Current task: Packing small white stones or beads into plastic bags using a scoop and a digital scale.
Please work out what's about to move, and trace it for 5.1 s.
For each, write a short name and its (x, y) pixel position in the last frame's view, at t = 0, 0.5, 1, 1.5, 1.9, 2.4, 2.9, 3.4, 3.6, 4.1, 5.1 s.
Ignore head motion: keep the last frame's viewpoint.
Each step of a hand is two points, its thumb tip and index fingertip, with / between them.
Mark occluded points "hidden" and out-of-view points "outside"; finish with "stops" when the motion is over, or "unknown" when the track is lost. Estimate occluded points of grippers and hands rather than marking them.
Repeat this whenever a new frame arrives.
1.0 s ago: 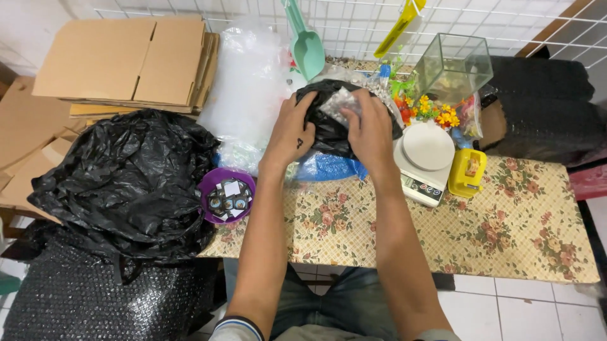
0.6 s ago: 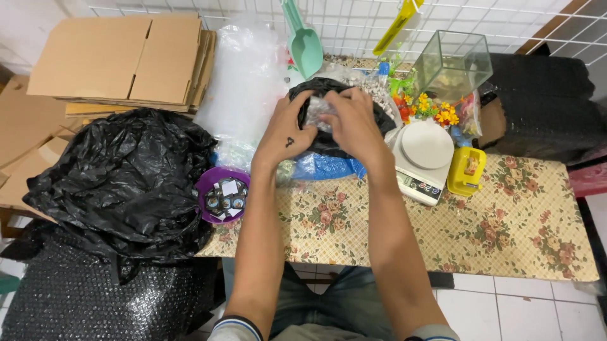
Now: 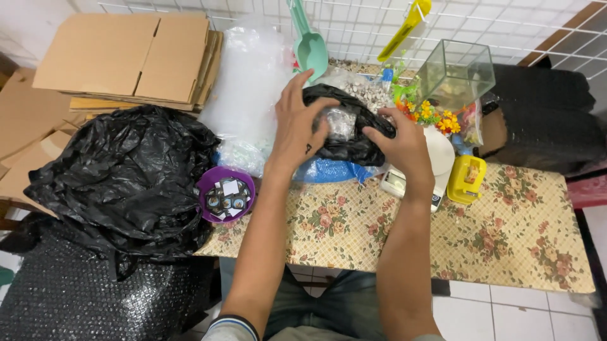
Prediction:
small black plastic bag: (347, 128) (362, 109) (351, 107) (352, 100) (380, 90) (354, 94) (332, 86) (336, 90) (347, 105) (358, 124) (341, 85)
clear packet of white stones: (340, 123) (335, 118) (330, 113) hidden hidden hidden hidden hidden hidden hidden hidden
left hand: (323, 119)/(336, 106) (342, 124)/(346, 117) (311, 106)/(309, 80) (281, 87)/(274, 97) (369, 112)/(338, 81) (309, 94)/(320, 88) (288, 89)/(291, 79) (295, 93)/(295, 82) (317, 92)/(321, 92) (343, 115)/(344, 97) (298, 85)/(303, 93)
right hand: (361, 130)/(377, 113) (449, 95)/(473, 77) (332, 146)/(355, 102) (331, 125)/(354, 92) (354, 103)/(371, 82) (401, 90)/(409, 77) (359, 108)/(365, 96) (370, 109)/(397, 74) (351, 114)/(428, 72) (420, 94)/(413, 88) (436, 76)/(425, 83)

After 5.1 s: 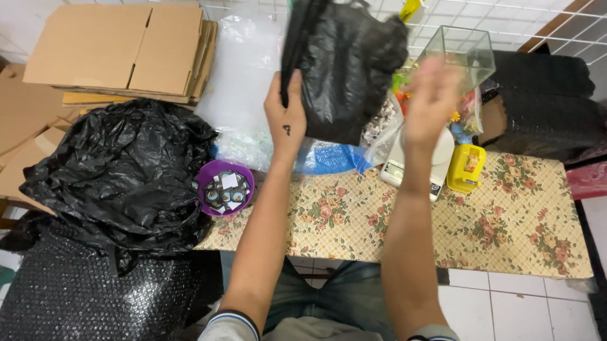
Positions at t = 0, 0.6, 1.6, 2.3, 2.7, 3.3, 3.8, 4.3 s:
small black plastic bag: (340, 74) (335, 67) (362, 55) (372, 63) (389, 63) (375, 60) (363, 58) (374, 68)
left hand: (296, 74)/(302, 83) (286, 73)/(295, 71) (317, 78)/(321, 85) (340, 87)/(330, 69) (334, 88)/(345, 96) (371, 105)/(352, 81) (360, 96)/(339, 72) (349, 99)/(351, 77)
right hand: (436, 63)/(425, 71) (373, 94)/(364, 92) (382, 90)/(379, 85) (374, 101)/(375, 96) (393, 96)/(389, 93) (400, 94)/(410, 93) (369, 96)/(384, 78) (375, 101)/(379, 77)

